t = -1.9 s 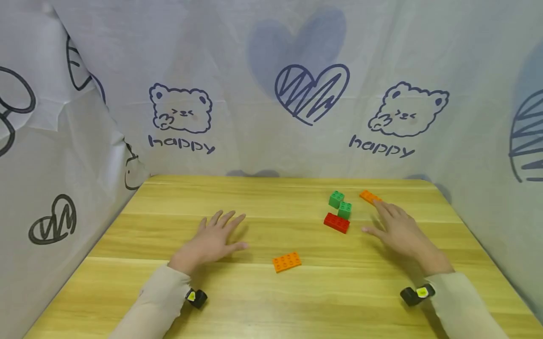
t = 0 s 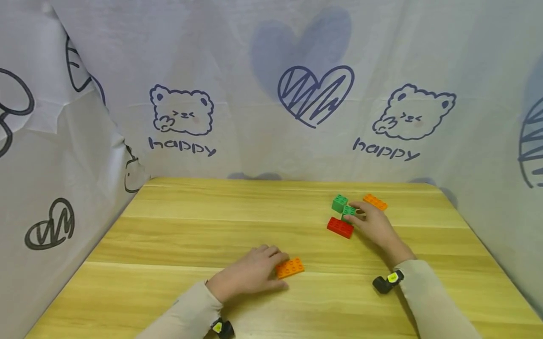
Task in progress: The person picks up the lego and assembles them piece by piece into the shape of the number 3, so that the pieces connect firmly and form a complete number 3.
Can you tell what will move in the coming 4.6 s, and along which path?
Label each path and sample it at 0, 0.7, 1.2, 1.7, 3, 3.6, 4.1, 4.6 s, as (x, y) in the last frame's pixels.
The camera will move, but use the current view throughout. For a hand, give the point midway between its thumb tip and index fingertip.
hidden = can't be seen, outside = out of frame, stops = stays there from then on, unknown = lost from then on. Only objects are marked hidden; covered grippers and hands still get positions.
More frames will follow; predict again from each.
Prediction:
green square lego brick: (349, 213) (350, 214) (352, 213) (354, 213) (322, 234) (310, 247) (301, 258) (299, 262)
right hand: (341, 207) (342, 209) (346, 207) (348, 207) (315, 228) (303, 240) (294, 251) (291, 256)

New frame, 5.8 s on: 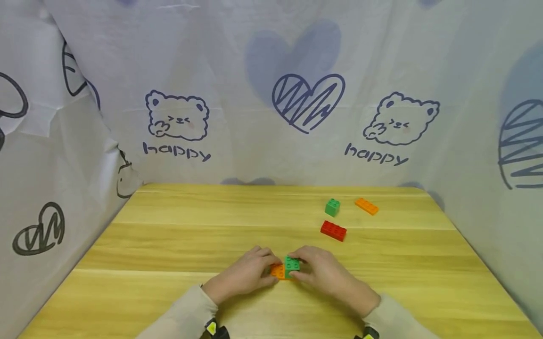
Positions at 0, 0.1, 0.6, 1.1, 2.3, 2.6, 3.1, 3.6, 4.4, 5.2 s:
red rectangular lego brick: (333, 231) (333, 231) (333, 231) (333, 231) (333, 231) (333, 229) (332, 230) (332, 230) (321, 228) (308, 234)
right hand: (287, 261) (286, 261) (286, 259) (295, 243) (323, 225) (327, 225) (330, 226) (328, 226) (319, 225) (306, 232)

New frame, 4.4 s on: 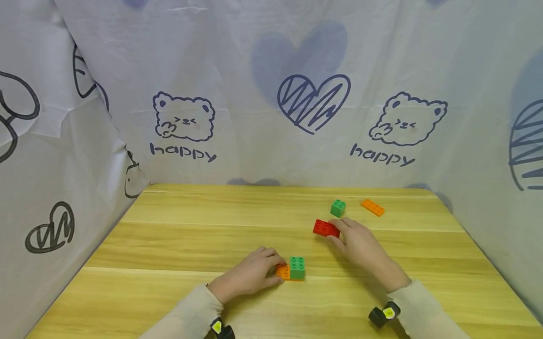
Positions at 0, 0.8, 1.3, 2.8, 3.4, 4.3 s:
red rectangular lego brick: (327, 229) (313, 234) (302, 243) (291, 260) stops
right hand: (324, 226) (311, 233) (301, 240) (290, 256) stops

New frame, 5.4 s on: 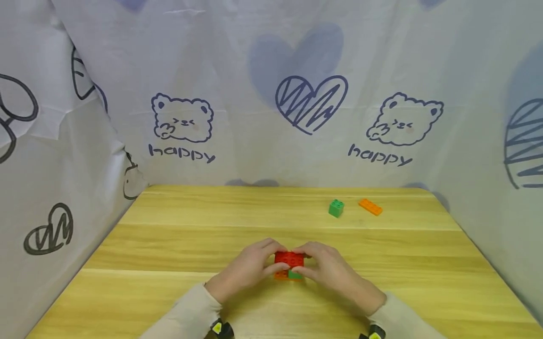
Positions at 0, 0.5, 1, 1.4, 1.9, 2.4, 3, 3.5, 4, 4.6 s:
green square lego brick: (336, 208) (336, 208) (336, 208) (336, 208) (336, 207) (336, 207) (336, 208) (335, 210) (333, 212) (326, 218)
right hand: (289, 256) (292, 252) (310, 228) (321, 213) (327, 205) (329, 202) (332, 204) (331, 205) (328, 208) (321, 213)

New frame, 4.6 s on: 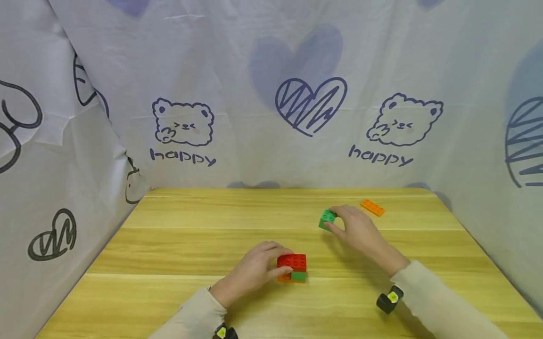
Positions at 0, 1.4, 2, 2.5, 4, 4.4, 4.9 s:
green square lego brick: (327, 219) (306, 244) (300, 251) stops
left hand: (290, 257) (290, 256) (289, 257) (289, 257) (289, 257) (292, 249) (296, 246)
right hand: (322, 215) (300, 238) (295, 246) stops

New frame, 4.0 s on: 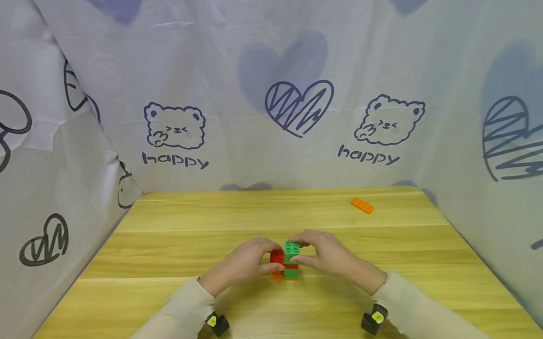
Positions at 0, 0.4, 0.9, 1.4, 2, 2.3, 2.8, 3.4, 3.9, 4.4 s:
left hand: (281, 255) (284, 246) stops
right hand: (287, 247) (287, 246) (289, 245) (290, 246) (294, 243) (305, 233) (322, 217) (335, 208) (344, 205) (352, 202)

